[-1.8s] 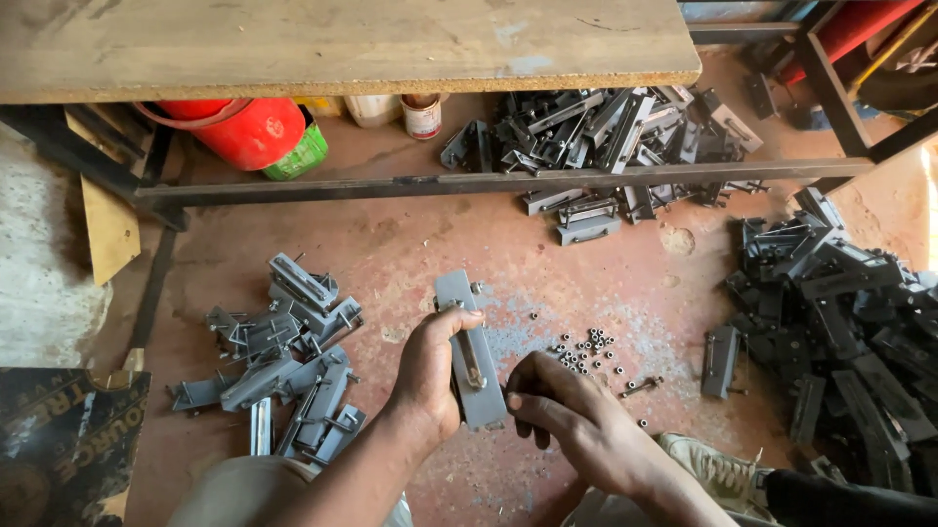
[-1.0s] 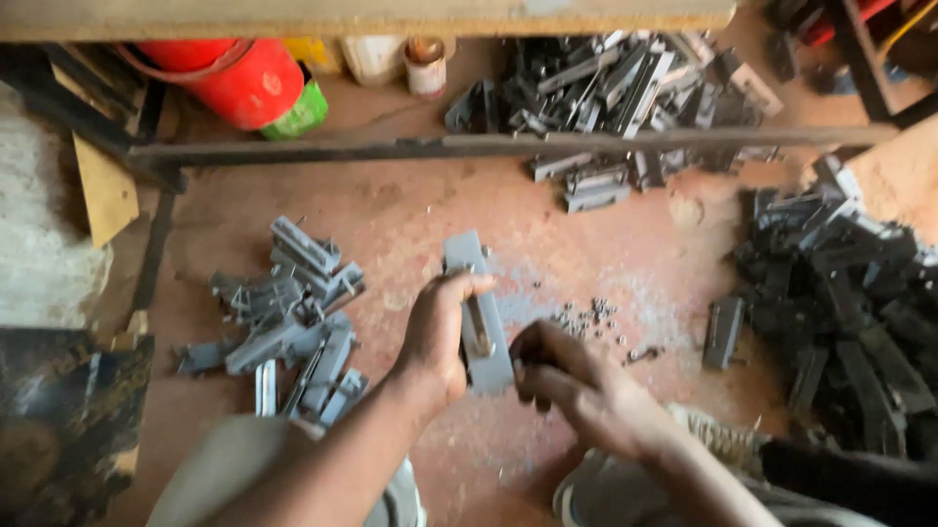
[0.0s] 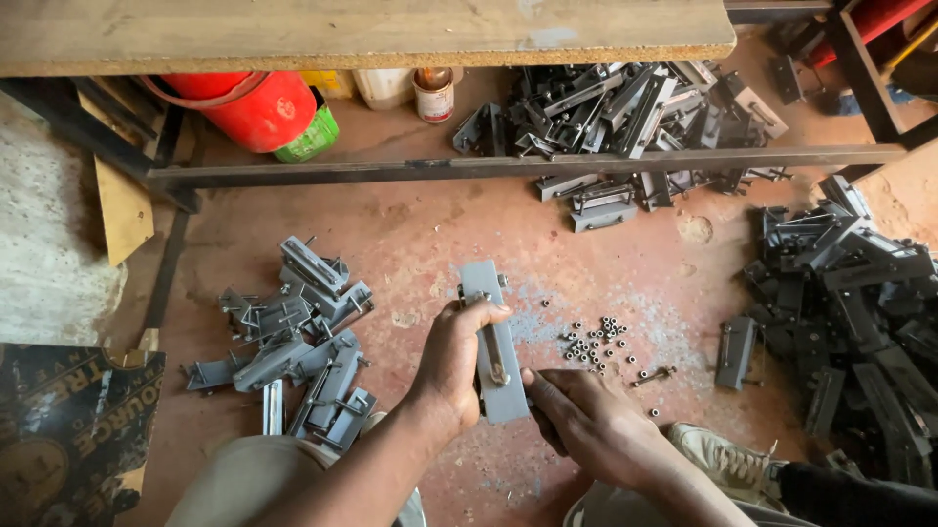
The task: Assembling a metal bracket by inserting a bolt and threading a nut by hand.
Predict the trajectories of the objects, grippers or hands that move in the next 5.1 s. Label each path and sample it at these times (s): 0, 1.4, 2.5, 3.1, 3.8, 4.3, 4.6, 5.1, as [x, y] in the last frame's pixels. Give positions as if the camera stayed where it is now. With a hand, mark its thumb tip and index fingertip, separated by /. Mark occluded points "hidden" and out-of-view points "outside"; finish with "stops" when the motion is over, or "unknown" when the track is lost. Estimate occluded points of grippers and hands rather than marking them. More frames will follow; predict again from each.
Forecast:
grey metal bracket with bolts: [494, 343] [551, 141] [549, 227] [545, 202] stops
handful of steel nuts: [604, 335] [604, 335] [604, 335] [604, 335] [604, 335] [581, 340] [579, 347] [600, 348]
left hand: [506, 310]/[496, 320] [564, 155]/[542, 168] [504, 234]/[501, 224] [520, 259]/[520, 242] [433, 362]/[437, 363] [362, 313]/[356, 297] [346, 332]/[346, 313] [349, 324]/[347, 313]
right hand: [520, 377]/[548, 430] [555, 153]/[554, 158] [561, 244]/[574, 243] [563, 204]/[581, 179] [588, 312]/[595, 313] [559, 340]/[577, 335] [563, 337]/[584, 352] [616, 330]/[609, 340]

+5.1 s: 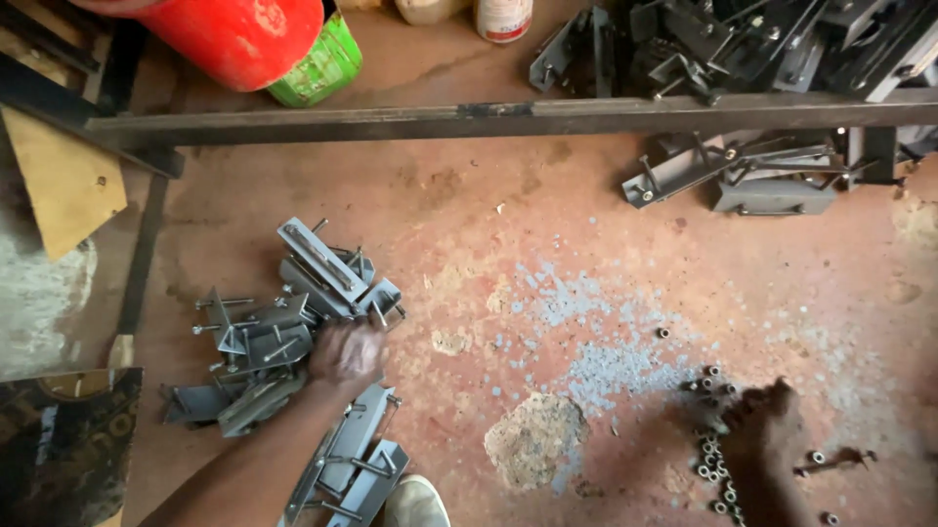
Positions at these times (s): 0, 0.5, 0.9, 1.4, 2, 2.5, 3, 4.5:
grey metal bracket with bolts: [375, 306] [436, 322] [439, 312] [524, 471] hidden hidden outside outside
handful of steel nuts: [747, 410] [665, 425] [624, 402] [716, 478] hidden hidden hidden hidden
left hand: [374, 346]/[371, 326] [409, 350]/[429, 320] [448, 362]/[436, 287] [586, 468]/[583, 473] unknown
right hand: [775, 382]/[765, 398] [669, 387]/[676, 409] [625, 369]/[616, 374] [659, 373]/[627, 345] outside unknown

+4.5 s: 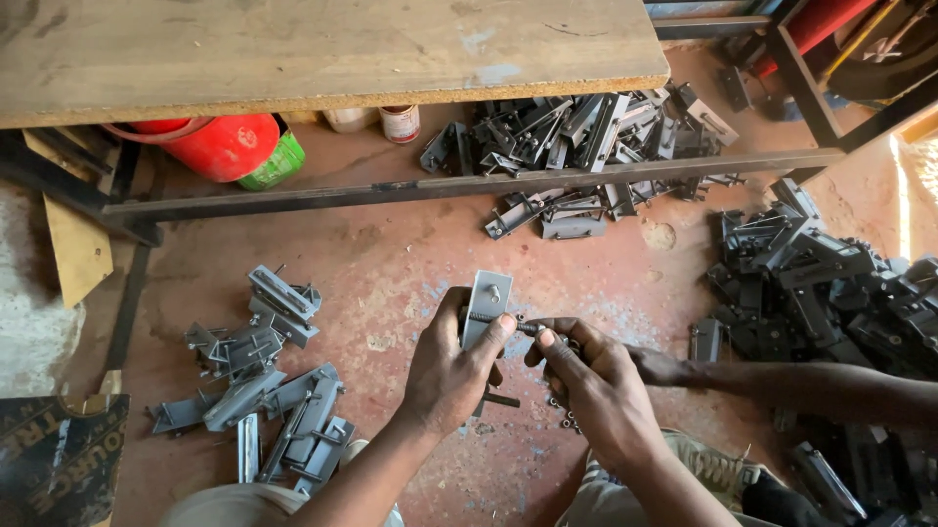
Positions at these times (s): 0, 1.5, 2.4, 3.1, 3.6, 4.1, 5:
grey metal bracket with bolts: [484, 340] [483, 351] [489, 349] [490, 347] [490, 349] [483, 370] [507, 325]
handful of steel nuts: [564, 348] [565, 348] hidden [558, 376] [553, 376] hidden hidden
left hand: [507, 317]/[499, 316] [507, 318]/[505, 317] [511, 324]/[511, 321] [512, 323]/[515, 317] [512, 321]/[515, 326] [517, 342]/[514, 335] [533, 299]/[532, 284]
right hand: [542, 335]/[531, 339] [540, 340]/[534, 342] [545, 321]/[547, 369] [545, 324]/[545, 366] [553, 324]/[537, 352] [531, 333]/[530, 359] [558, 310]/[562, 354]

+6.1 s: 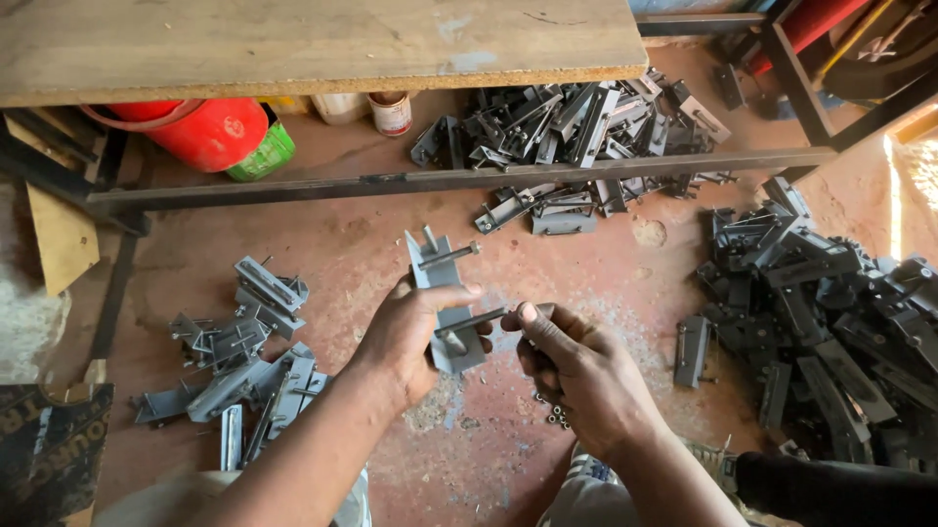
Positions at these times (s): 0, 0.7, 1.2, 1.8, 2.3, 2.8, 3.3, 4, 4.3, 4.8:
grey metal bracket with bolts: [444, 303] [449, 286] [455, 285] [450, 283] [456, 284] [459, 283] stops
left hand: [483, 292]/[460, 279] [488, 311]/[474, 287] [490, 321]/[464, 272] [481, 325]/[461, 266] [485, 328]/[470, 261] [489, 329]/[474, 263] [490, 327]/[478, 264] [491, 318]/[480, 263] [498, 319]/[485, 263] [495, 320]/[481, 273]
right hand: [528, 315]/[504, 326] [542, 312]/[515, 306] [528, 314]/[516, 324] [514, 327]/[498, 330] [512, 322]/[505, 367] [513, 330]/[509, 335] [512, 321]/[508, 369] [508, 322]/[512, 351] [509, 330]/[511, 347] [506, 324]/[520, 377]

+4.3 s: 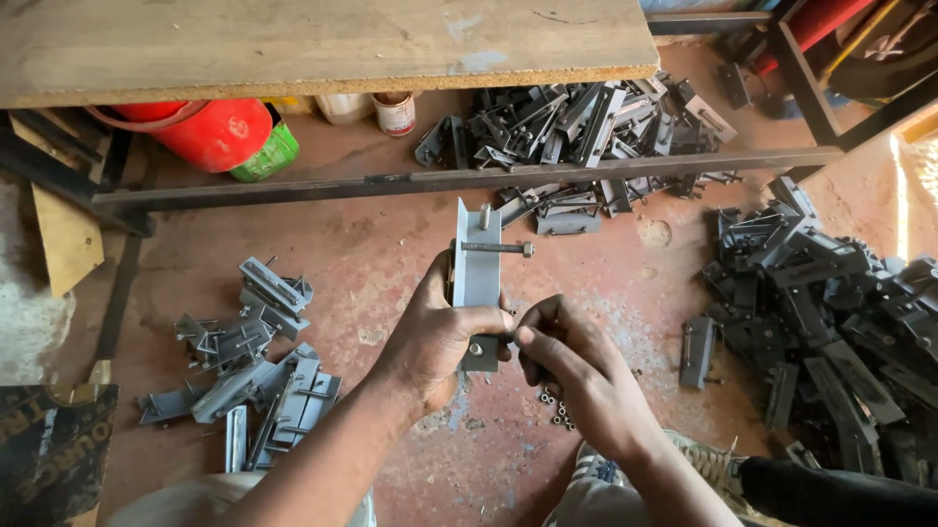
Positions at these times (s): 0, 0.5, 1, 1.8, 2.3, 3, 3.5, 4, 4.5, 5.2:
grey metal bracket with bolts: [476, 285] [476, 287] [479, 288] [473, 310] [494, 341] [511, 351] [514, 355] stops
handful of steel nuts: hidden hidden hidden [572, 336] [578, 350] [591, 343] [584, 342] [589, 315] [588, 328] [588, 346]
left hand: [510, 321]/[495, 263] [506, 321]/[491, 274] [514, 321]/[494, 276] [486, 254]/[503, 274] [486, 269]/[496, 291] [498, 281]/[507, 293] [501, 288]/[504, 292] [496, 284]/[505, 282] [495, 285]/[509, 276] [504, 292]/[517, 288]
right hand: [521, 332]/[522, 349] [518, 325]/[531, 379] [534, 310]/[511, 360] [571, 300]/[544, 292] [563, 312]/[542, 300] [578, 303]/[585, 303] [566, 307]/[555, 287] [562, 305]/[556, 297] [572, 293]/[558, 320] [583, 292]/[570, 330]

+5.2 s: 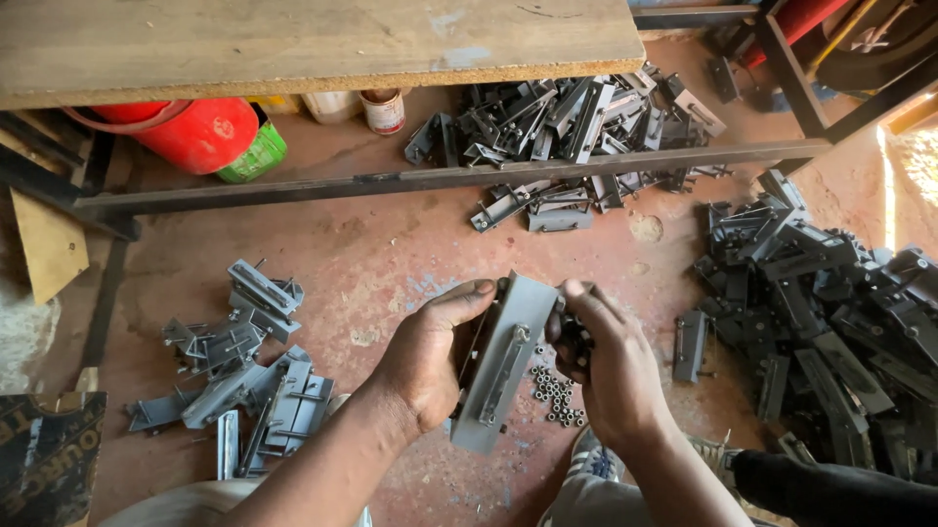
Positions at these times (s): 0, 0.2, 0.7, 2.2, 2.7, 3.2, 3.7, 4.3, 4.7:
grey metal bracket with bolts: [503, 362] [502, 368] [499, 363] [500, 369] [499, 367] [500, 374] [472, 332] [449, 314] [442, 312]
left hand: [492, 291]/[506, 287] [497, 296]/[510, 297] [491, 294]/[498, 294] [491, 299]/[494, 297] [489, 297]/[495, 294] [494, 302]/[498, 304] [422, 268]/[462, 276] [446, 273]/[449, 284] [440, 269]/[439, 291]
right hand: [572, 290]/[559, 328] [567, 286]/[566, 340] [564, 284]/[550, 339] [571, 283]/[558, 334] [564, 299]/[560, 333] [559, 300]/[573, 349] [552, 312]/[551, 316] [510, 338]/[506, 345] [498, 356]/[471, 342]

